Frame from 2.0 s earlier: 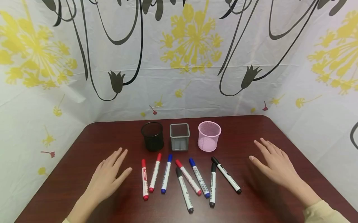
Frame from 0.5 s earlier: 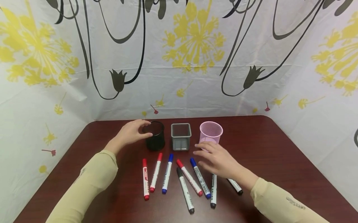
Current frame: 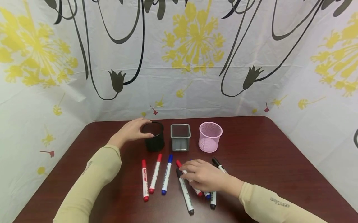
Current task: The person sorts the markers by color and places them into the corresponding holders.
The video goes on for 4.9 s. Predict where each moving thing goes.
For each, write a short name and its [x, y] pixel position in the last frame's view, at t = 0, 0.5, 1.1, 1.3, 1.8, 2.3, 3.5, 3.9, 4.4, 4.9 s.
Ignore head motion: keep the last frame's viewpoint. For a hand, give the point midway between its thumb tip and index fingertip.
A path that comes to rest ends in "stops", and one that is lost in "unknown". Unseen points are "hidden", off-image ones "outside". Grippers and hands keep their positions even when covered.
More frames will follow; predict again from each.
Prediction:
black-capped white marker: [185, 191] [186, 193] [185, 193] [184, 191] [185, 177] [189, 163] [187, 135] [183, 125] [174, 116] [171, 110]
right hand: [189, 180] [188, 192] [187, 193] [186, 190] [186, 176] [191, 165] [189, 135] [184, 125] [176, 116] [172, 108]

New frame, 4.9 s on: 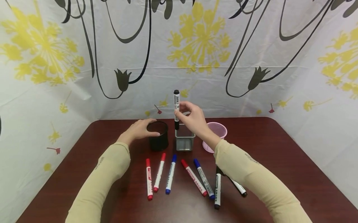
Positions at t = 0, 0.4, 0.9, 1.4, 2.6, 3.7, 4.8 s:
black-capped white marker: [177, 110] [172, 106] [164, 107] [160, 114] [160, 125] [157, 132] [157, 132]
right hand: [178, 108] [174, 105] [166, 105] [162, 113] [162, 125] [168, 122] [205, 139]

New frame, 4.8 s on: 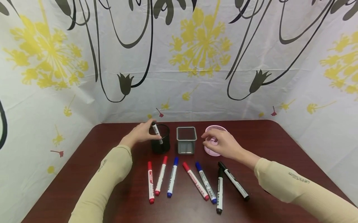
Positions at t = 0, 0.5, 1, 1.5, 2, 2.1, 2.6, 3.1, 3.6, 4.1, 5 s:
black-capped white marker: [220, 190] [220, 190] [220, 191] [222, 193] [222, 194] [223, 193] [221, 191] [216, 184] [209, 171] [206, 160] [196, 130]
right hand: [206, 142] [222, 175] [224, 183] [227, 186] [227, 187] [226, 186] [225, 185] [220, 183] [211, 176] [208, 165] [198, 136]

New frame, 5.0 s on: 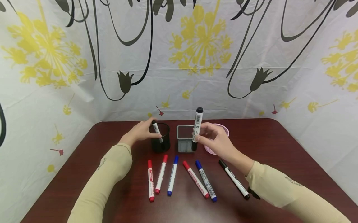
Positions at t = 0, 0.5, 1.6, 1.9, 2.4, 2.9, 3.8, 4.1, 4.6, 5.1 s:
black-capped white marker: [197, 129] [189, 116] [172, 109] [169, 109] [163, 110] [160, 112] [161, 122] [162, 124] [161, 126] [159, 132]
right hand: [198, 135] [191, 122] [174, 113] [171, 113] [165, 113] [163, 115] [164, 125] [164, 127] [164, 128] [164, 130]

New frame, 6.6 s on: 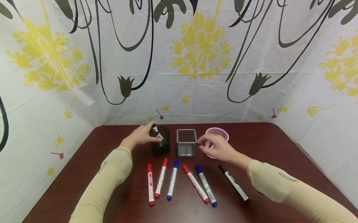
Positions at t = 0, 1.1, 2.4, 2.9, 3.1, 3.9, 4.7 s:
black-capped white marker: [233, 183] [234, 183] [232, 186] [228, 180] [228, 176] [219, 166] [196, 148]
right hand: [203, 146] [237, 182] [236, 193] [232, 180] [230, 176] [222, 158] [199, 136]

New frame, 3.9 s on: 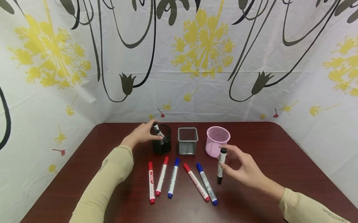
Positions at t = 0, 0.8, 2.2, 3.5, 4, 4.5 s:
black-capped white marker: [222, 165] [199, 146] [173, 116] [164, 119] [165, 122] [165, 127]
right hand: [224, 157] [201, 135] [175, 104] [167, 108] [167, 112] [167, 117]

